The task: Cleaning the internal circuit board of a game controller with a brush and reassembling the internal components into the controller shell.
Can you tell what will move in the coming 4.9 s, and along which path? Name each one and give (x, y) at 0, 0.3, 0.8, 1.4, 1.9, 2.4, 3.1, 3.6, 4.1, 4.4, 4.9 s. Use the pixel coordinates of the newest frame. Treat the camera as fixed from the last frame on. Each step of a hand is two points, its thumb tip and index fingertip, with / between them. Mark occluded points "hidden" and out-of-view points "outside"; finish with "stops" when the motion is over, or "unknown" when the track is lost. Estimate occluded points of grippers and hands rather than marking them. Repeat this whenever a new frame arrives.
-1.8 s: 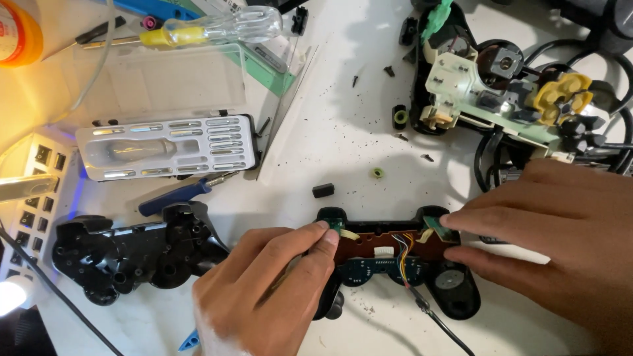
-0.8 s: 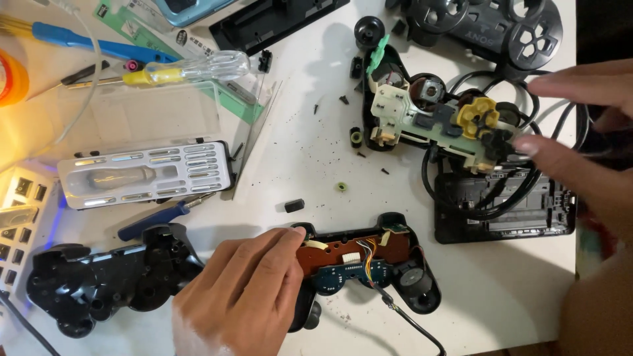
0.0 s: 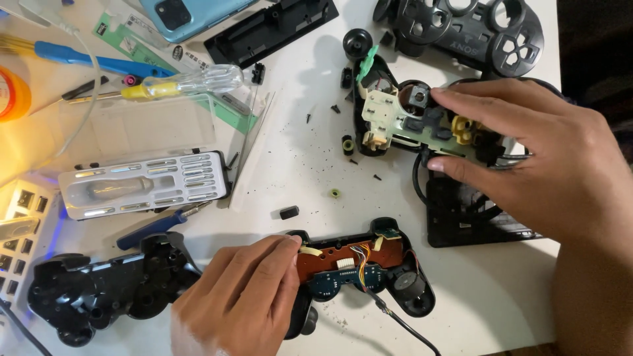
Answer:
left hand: (288, 252)/(297, 243) (289, 251)/(296, 241) (295, 251)/(297, 247) (278, 258)/(285, 259) (289, 245)/(287, 254) (286, 242)/(290, 256) (296, 251)/(297, 239) (296, 251)/(295, 239) (300, 255)/(299, 239) (294, 253)/(293, 250) (284, 254)/(276, 283)
right hand: (437, 160)/(442, 92) (444, 153)/(444, 93) (461, 202)/(482, 56) (423, 255)/(411, 223) (401, 239)/(396, 232) (401, 263)/(408, 259) (414, 275)/(402, 256) (405, 257)/(399, 236) (439, 244)/(411, 223) (424, 267)/(384, 228) (357, 293)/(322, 249)

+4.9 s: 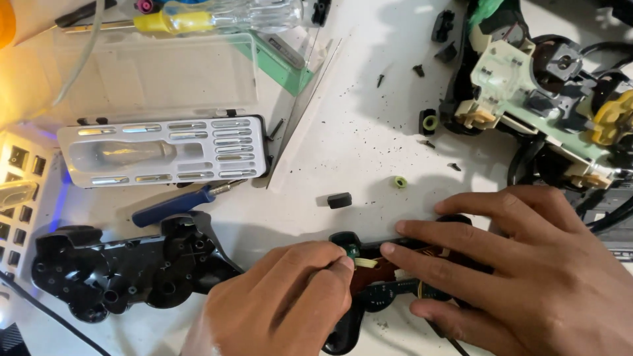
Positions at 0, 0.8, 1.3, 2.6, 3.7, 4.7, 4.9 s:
open black controller with brown circuit board: (401, 272) (405, 275) (411, 302) (389, 245) (372, 272) (359, 264) (360, 267)
left hand: (340, 259)/(332, 298) (351, 270)/(355, 279) (340, 259)/(335, 279) (321, 219)/(337, 221) (330, 280)/(319, 274) (306, 267)/(307, 272) (301, 272)/(309, 248)
right hand: (421, 310)/(382, 252) (419, 292)/(392, 251) outside/(389, 259) (397, 278)/(385, 223) (365, 260)/(359, 217) (374, 250)/(353, 236) (369, 247)/(350, 236)

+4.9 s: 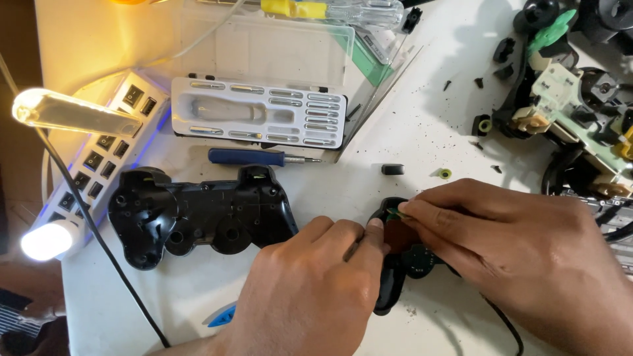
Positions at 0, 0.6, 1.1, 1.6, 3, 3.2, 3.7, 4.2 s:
open black controller with brown circuit board: (420, 242) (419, 242) (445, 244) (445, 246) (436, 256) (432, 254) (436, 247) (427, 256)
small yellow-green rubber contact pad: (444, 173) (444, 173) (444, 173) hidden hidden (400, 214) (400, 213) hidden
left hand: (363, 244)/(372, 222) (362, 244)/(372, 223) (370, 262)/(357, 261) (375, 264)/(359, 260) (379, 259)/(370, 237) (378, 259)/(369, 239) (383, 242)/(376, 230) (379, 255)/(372, 247)
right hand: (430, 225)/(411, 216) (422, 217)/(403, 213) (519, 173)/(510, 158) (439, 198)/(435, 195) (412, 215)/(404, 217) (416, 215)/(411, 220) (417, 207)/(416, 221) (405, 234)/(400, 228)

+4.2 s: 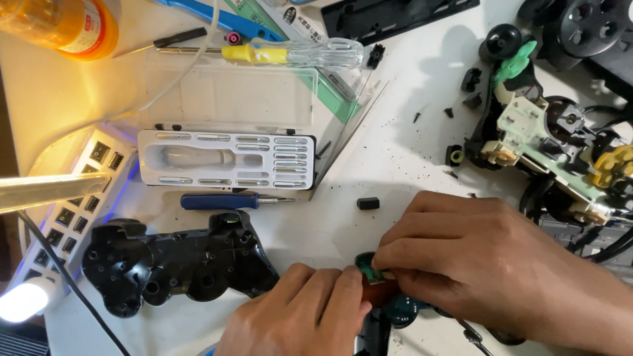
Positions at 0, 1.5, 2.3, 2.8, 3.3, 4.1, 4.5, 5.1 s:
open black controller with brown circuit board: (408, 292) (432, 300) stops
small black shoulder button: (368, 204) (368, 204) (428, 241) (460, 278) (453, 268) (468, 265) (453, 252) (440, 270)
small yellow-green rubber contact pad: hidden hidden (487, 249) (473, 279) (464, 266) hidden hidden hidden
left hand: (359, 292)/(351, 285) (358, 275)/(359, 271) (450, 288)/(468, 242) (474, 328)/(469, 284) (464, 310)/(464, 280) (487, 338)/(494, 306) (459, 310)/(473, 289) (430, 311)/(454, 286)
right hand: (381, 274)/(376, 268) (397, 263)/(389, 257) (527, 297)/(561, 294) (492, 330)/(532, 325) (481, 310)/(509, 315) (485, 289)/(497, 269) (467, 260)/(491, 250) (439, 284)/(463, 302)

